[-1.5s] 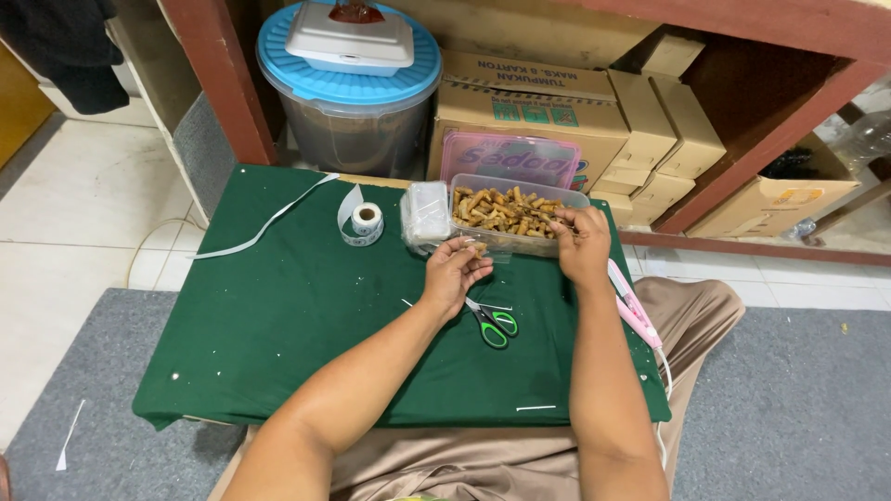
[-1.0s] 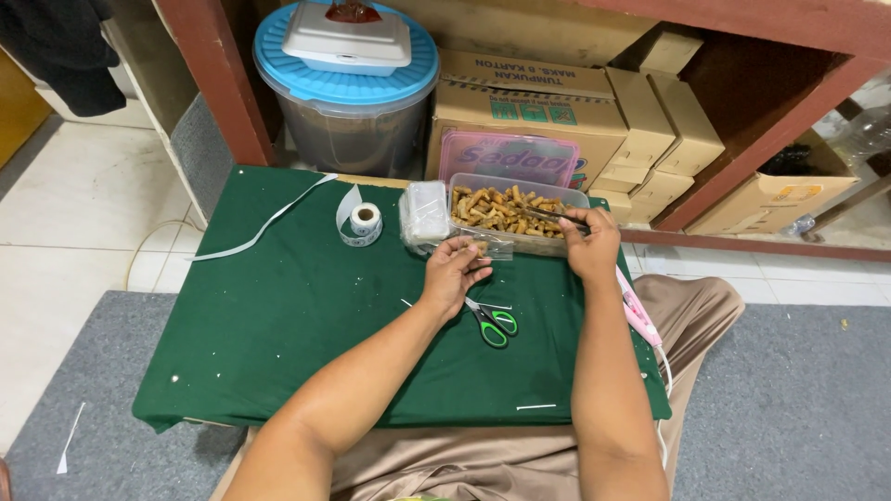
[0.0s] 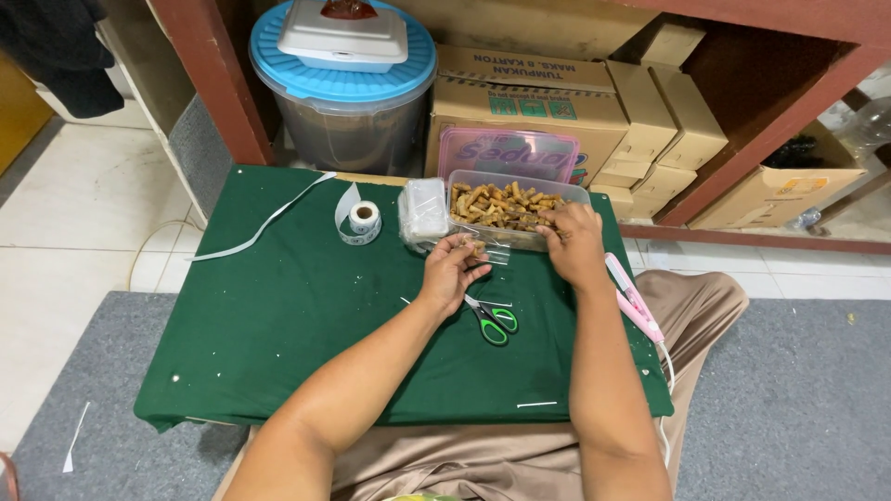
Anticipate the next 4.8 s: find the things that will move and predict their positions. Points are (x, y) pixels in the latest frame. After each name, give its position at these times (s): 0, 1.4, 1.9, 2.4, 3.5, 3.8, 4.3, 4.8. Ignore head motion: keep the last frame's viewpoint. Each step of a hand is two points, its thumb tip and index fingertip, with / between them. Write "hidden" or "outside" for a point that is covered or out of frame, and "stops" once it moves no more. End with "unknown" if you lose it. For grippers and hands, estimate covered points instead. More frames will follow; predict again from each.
metal tongs: (546, 223) (547, 215) (530, 221) (524, 221) (521, 223) (520, 225) (512, 230) (512, 232)
small clear plastic snack bag: (480, 250) (468, 234) (468, 232) (468, 237) stops
right hand: (538, 227)/(541, 216) (558, 217)/(565, 205) (534, 222)/(541, 209) (533, 222)/(540, 210) (533, 223)/(538, 213) (529, 225)/(535, 214) (524, 229)/(528, 217) (523, 232)/(527, 220)

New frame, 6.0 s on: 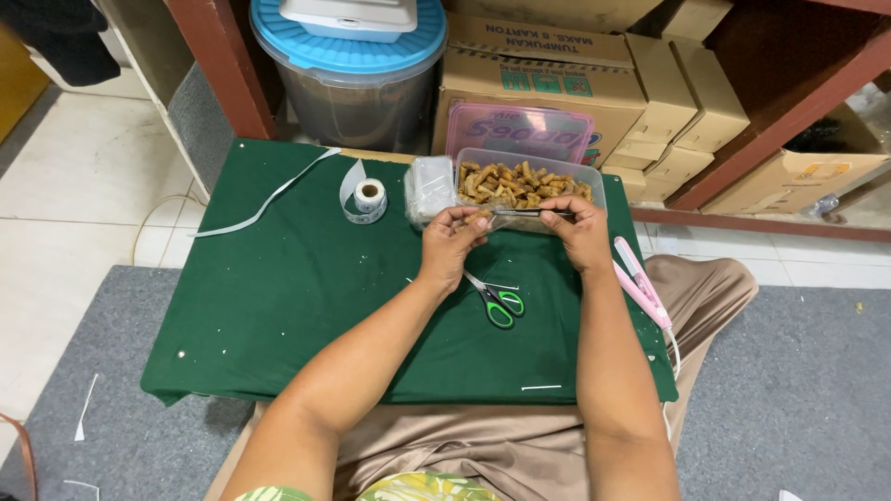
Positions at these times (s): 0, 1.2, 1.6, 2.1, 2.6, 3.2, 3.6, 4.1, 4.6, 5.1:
metal tongs: (528, 213) (522, 220) (555, 196) (580, 188) (572, 203) (587, 203) (577, 196) (572, 192) (566, 203) (578, 193)
small clear plastic snack bag: (473, 221) (476, 227) (481, 224) (486, 239) (477, 233) (477, 232) (482, 232) (502, 239) (504, 241) (496, 237)
left hand: (485, 220)/(475, 209) (491, 226)/(482, 214) (482, 225)/(477, 207) (489, 237)/(485, 221) (474, 232)/(472, 217) (475, 233)/(472, 218) (477, 234)/(474, 218) (498, 246)/(494, 225) (497, 243)/(494, 224) (491, 235)/(485, 222)
right hand: (540, 212)/(544, 202) (526, 222)/(529, 211) (567, 195)/(571, 186) (577, 192)/(594, 185) (557, 197)/(566, 190) (587, 200)/(611, 193) (582, 192)/(607, 189) (578, 193)/(599, 182) (557, 202)/(571, 192) (583, 191)/(602, 182)

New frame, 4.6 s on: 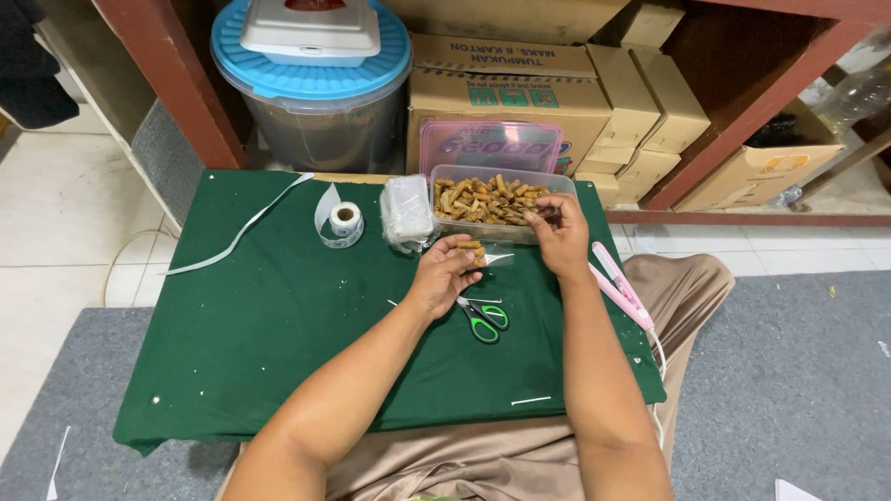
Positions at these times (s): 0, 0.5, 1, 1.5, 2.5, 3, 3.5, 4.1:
metal tongs: (537, 212) (548, 201) (560, 208) (556, 215) (523, 227) (549, 204) (508, 216) (534, 204)
small clear plastic snack bag: (480, 253) (472, 250) (465, 242) (467, 240) (468, 244) (475, 252) stops
left hand: (474, 256)/(469, 237) (467, 248)/(461, 236) (463, 243)/(457, 232) (461, 242)/(455, 231) (462, 244)/(458, 232) (471, 253)/(462, 236) stops
right hand: (529, 212)/(541, 201) (553, 199)/(570, 189) (577, 193)/(589, 185) (570, 199)/(579, 187) (536, 214)/(547, 192) (554, 198)/(574, 189) (512, 216)/(524, 203) (533, 204)/(547, 197)

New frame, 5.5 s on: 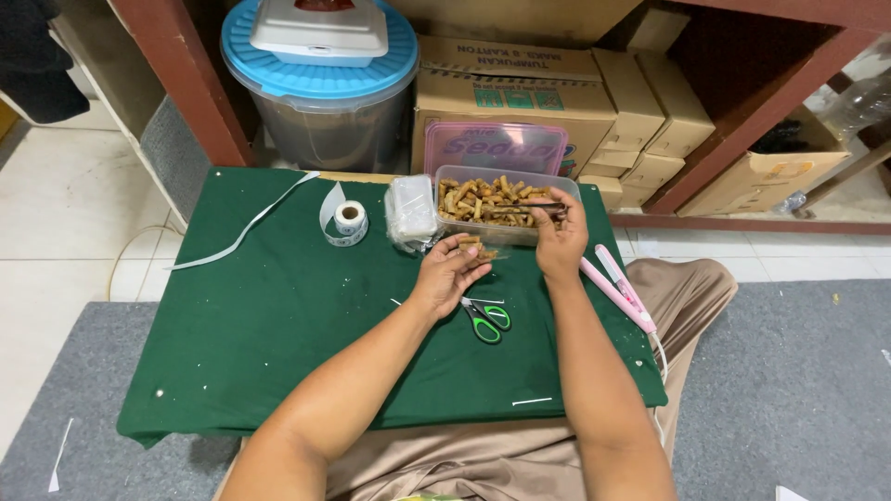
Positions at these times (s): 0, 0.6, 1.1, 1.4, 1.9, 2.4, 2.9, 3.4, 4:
metal tongs: (529, 209) (556, 210) (533, 219) (525, 221) (527, 221) (529, 219) (525, 206) (545, 207) (545, 205)
right hand: (535, 207)/(555, 187) (569, 203)/(592, 176) (549, 209)/(569, 183) (538, 214)/(556, 185) (541, 214)/(559, 183) (544, 213)/(560, 188) (521, 209)/(538, 195) (542, 203)/(559, 193) (545, 202)/(563, 190)

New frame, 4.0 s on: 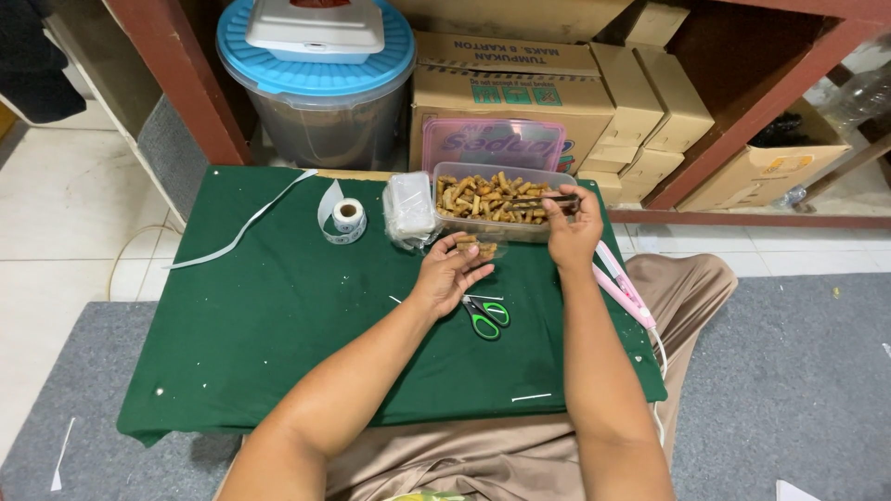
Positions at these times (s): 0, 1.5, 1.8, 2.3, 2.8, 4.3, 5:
metal tongs: (543, 202) (566, 205) (554, 213) (537, 217) (519, 220) (529, 218) (539, 198)
right hand: (543, 199)/(561, 187) (581, 193)/(602, 177) (567, 199)/(585, 178) (546, 205)/(564, 185) (526, 212)/(544, 190) (545, 201)/(558, 190) (543, 199)/(560, 195)

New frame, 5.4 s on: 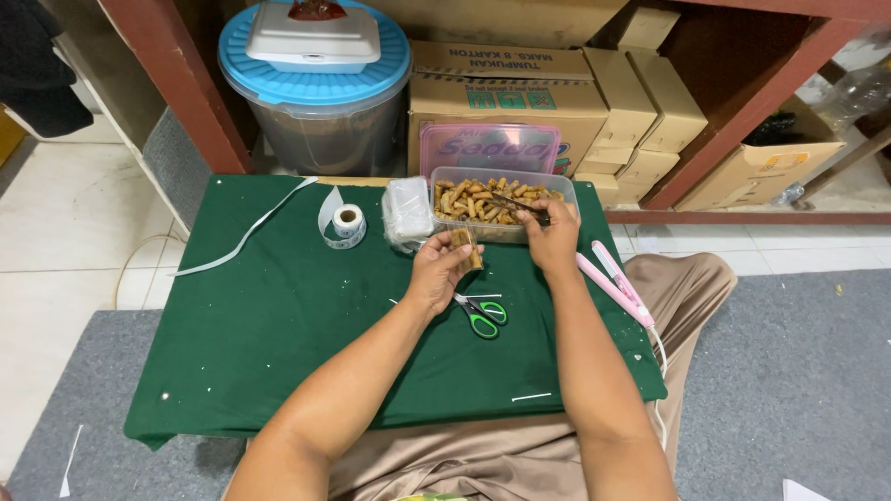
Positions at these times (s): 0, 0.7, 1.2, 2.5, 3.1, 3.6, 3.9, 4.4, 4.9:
small clear plastic snack bag: (468, 249) (465, 252) (469, 251) (486, 243) (484, 245) (488, 243) (488, 243) (488, 243) hidden
pink mini heat sealer: (618, 287) (618, 287) (618, 287) (618, 287) (618, 287) (617, 280) (616, 278) (596, 273) (535, 251)
left hand: (472, 247)/(460, 233) (471, 248)/(462, 234) (478, 252)/(468, 232) (476, 250)/(473, 242) (471, 249)/(469, 238) (527, 281)/(517, 265) (579, 265)/(567, 267) (579, 268)/(574, 268) (515, 241)/(520, 250)
right hand: (519, 214)/(533, 206) (509, 217)/(515, 212) (477, 247)/(478, 238) (496, 234)/(495, 230) (503, 237)/(504, 238) (578, 252)/(585, 241) (605, 299)/(624, 283) (583, 292)/(602, 268) (519, 263)/(529, 237)

